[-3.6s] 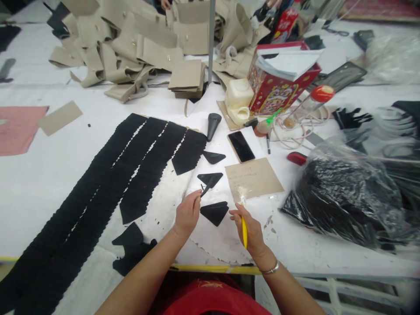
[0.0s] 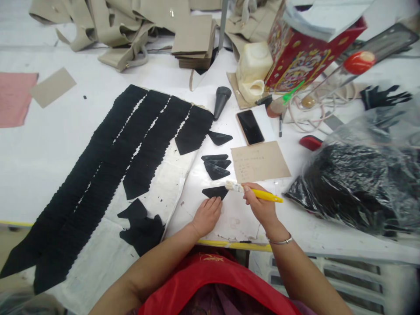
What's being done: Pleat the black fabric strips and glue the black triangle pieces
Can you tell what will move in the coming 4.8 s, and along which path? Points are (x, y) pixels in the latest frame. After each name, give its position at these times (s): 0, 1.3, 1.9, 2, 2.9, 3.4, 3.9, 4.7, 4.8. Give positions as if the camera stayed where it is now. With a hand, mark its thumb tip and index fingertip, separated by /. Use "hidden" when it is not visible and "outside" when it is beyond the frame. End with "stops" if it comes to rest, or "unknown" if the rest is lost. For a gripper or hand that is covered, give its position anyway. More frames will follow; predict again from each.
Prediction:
yellow-handled glue brush: (254, 192) (237, 195) (230, 194) (217, 194) (272, 199) (205, 231) (150, 218) (157, 180) (162, 171)
black triangle piece: (134, 210) (134, 210) (134, 210) (134, 210) (134, 210) (134, 210) (130, 213) (153, 195) (154, 194)
left hand: (219, 212)/(222, 203) (220, 216)/(222, 204) (216, 207)/(220, 203) (217, 208)/(220, 203) (209, 204)/(212, 203) (136, 238)/(137, 238) (118, 217)/(116, 219) (157, 215)/(159, 214) (155, 212)/(160, 208)
right hand: (246, 188)/(243, 187) (237, 192)/(234, 191) (224, 192)/(221, 190) (215, 192)/(212, 191) (264, 190)/(258, 188) (190, 224)/(187, 208) (142, 225)/(142, 216) (157, 191)/(153, 183) (159, 184)/(157, 174)

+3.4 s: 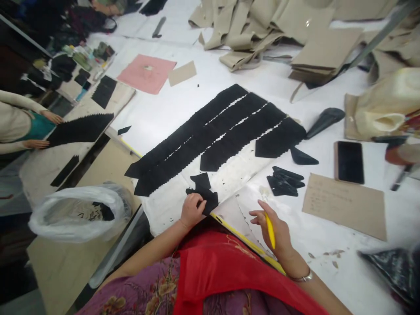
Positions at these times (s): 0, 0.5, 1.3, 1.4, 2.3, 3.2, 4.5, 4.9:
yellow-handled glue brush: (270, 229) (221, 193) (236, 169) (245, 164) (245, 177) (321, 191) (289, 225) (296, 224)
black triangle piece: (201, 181) (201, 181) (227, 178) (228, 178) (235, 183) (262, 201) stops
left hand: (205, 201)/(203, 202) (194, 180)/(192, 181) (226, 195)/(226, 194) (224, 191)/(228, 191) (231, 186)/(233, 185) (254, 195)/(251, 192) (255, 211)/(255, 211) (256, 212)/(255, 211)
right hand: (258, 216)/(257, 203) (214, 195)/(215, 189) (232, 177)/(231, 169) (238, 172)/(239, 165) (242, 176)/(240, 177) (313, 183)/(312, 184) (285, 219)/(283, 220) (288, 216)/(286, 218)

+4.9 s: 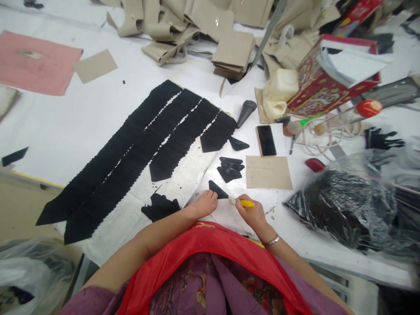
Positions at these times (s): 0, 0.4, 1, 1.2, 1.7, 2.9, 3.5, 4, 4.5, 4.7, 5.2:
yellow-handled glue brush: (242, 202) (225, 179) (279, 180) (283, 183) (279, 184) (167, 198) (188, 202) (239, 210) (257, 213) (242, 216) (252, 211)
black triangle piece: (217, 190) (217, 190) (212, 191) (217, 185) (221, 180) stops
black triangle piece: hidden hidden hidden hidden hidden (155, 206) (169, 202) (211, 208) (210, 200) (208, 197) (220, 203)
black triangle piece: hidden hidden hidden hidden hidden hidden hidden (223, 211) (225, 215) (225, 215) (240, 208)
left hand: (214, 202)/(214, 201) (214, 202)/(215, 203) (205, 189)/(204, 190) (210, 184)/(210, 186) (222, 202)/(223, 198) (151, 210)/(151, 204) (168, 205)/(174, 201) (212, 208)/(215, 202) (210, 199)/(209, 195) (208, 201)/(208, 194) (216, 213)/(223, 208)
right hand: (236, 198)/(236, 200) (222, 180)/(221, 179) (276, 175)/(272, 174) (280, 177)/(275, 177) (276, 177)/(272, 177) (164, 206)/(164, 201) (181, 212)/(178, 204) (225, 215)/(232, 206) (246, 216)/(248, 209) (234, 221)/(234, 215) (243, 214)/(243, 208)

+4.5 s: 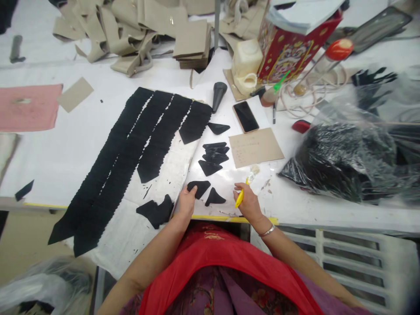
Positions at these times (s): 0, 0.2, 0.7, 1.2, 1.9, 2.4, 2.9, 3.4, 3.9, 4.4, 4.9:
yellow-handled glue brush: (245, 187) (233, 195) (240, 187) (236, 196) (243, 198) (251, 195) (234, 198) (242, 195) (239, 196) (226, 191) (236, 198)
black triangle piece: (198, 187) (193, 183) (208, 187) (212, 190) (212, 193) (215, 192) (214, 195) (214, 190) stops
black triangle piece: (214, 197) (214, 197) (227, 186) (221, 195) (231, 193) (241, 192) hidden hidden hidden hidden hidden
left hand: (197, 185)/(197, 183) (194, 186)/(193, 180) (206, 197)/(211, 191) (209, 194)/(210, 190) (208, 195)/(205, 193) (216, 207)/(218, 201) (213, 197)/(214, 195) (214, 199)/(216, 197) (216, 203)/(218, 198) (209, 206)/(215, 202) (207, 205)/(213, 201)
right hand: (235, 193)/(235, 186) (225, 202)/(224, 195) (232, 192)/(232, 186) (228, 198)/(228, 194) (236, 200)/(237, 194) (242, 198)/(240, 192) (226, 202)/(227, 198) (233, 198)/(233, 194) (234, 198)/(233, 188) (221, 190)/(220, 189) (229, 194)/(228, 191)

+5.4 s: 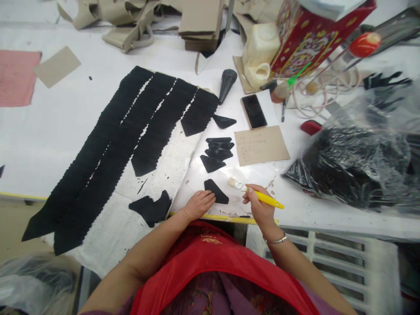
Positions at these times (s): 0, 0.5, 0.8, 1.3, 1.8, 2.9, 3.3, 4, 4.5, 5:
yellow-handled glue brush: (256, 193) (222, 188) (238, 202) (236, 206) (244, 213) (271, 181) (252, 190) (224, 189) (237, 204) (237, 196)
black triangle piece: (216, 192) (216, 192) (216, 192) (216, 192) (216, 192) (218, 173) (213, 168) stops
left hand: (211, 203)/(217, 199) (210, 203)/(215, 198) (210, 203)/(215, 199) (210, 203)/(214, 198) (209, 203)/(215, 199) (206, 180)/(212, 175) (210, 199)/(213, 194) (210, 203)/(214, 198) (210, 204)/(214, 198) (210, 203)/(212, 201)
right hand: (249, 188)/(247, 186) (220, 187)/(217, 185) (233, 198)/(230, 197) (233, 204)/(230, 202) (238, 207)/(235, 206) (259, 175)/(257, 172) (243, 186)/(241, 185) (221, 188)/(218, 187) (234, 204)/(231, 200) (231, 193)/(229, 193)

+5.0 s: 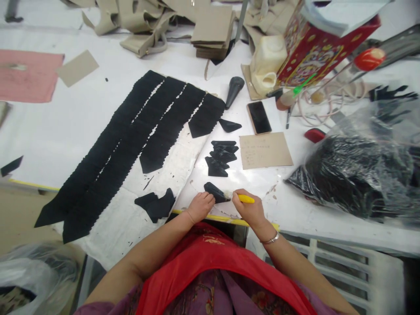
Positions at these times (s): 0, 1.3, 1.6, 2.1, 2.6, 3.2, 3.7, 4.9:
yellow-handled glue brush: (239, 197) (253, 189) (221, 187) (239, 197) (245, 201) (249, 196) (237, 199) (236, 192)
right hand: (234, 194)/(231, 194) (250, 184)/(245, 183) (218, 185)/(216, 186) (232, 194)/(230, 194) (237, 198)/(236, 198) (244, 195)/(244, 185) (230, 200)/(228, 195) (231, 194)/(230, 189)

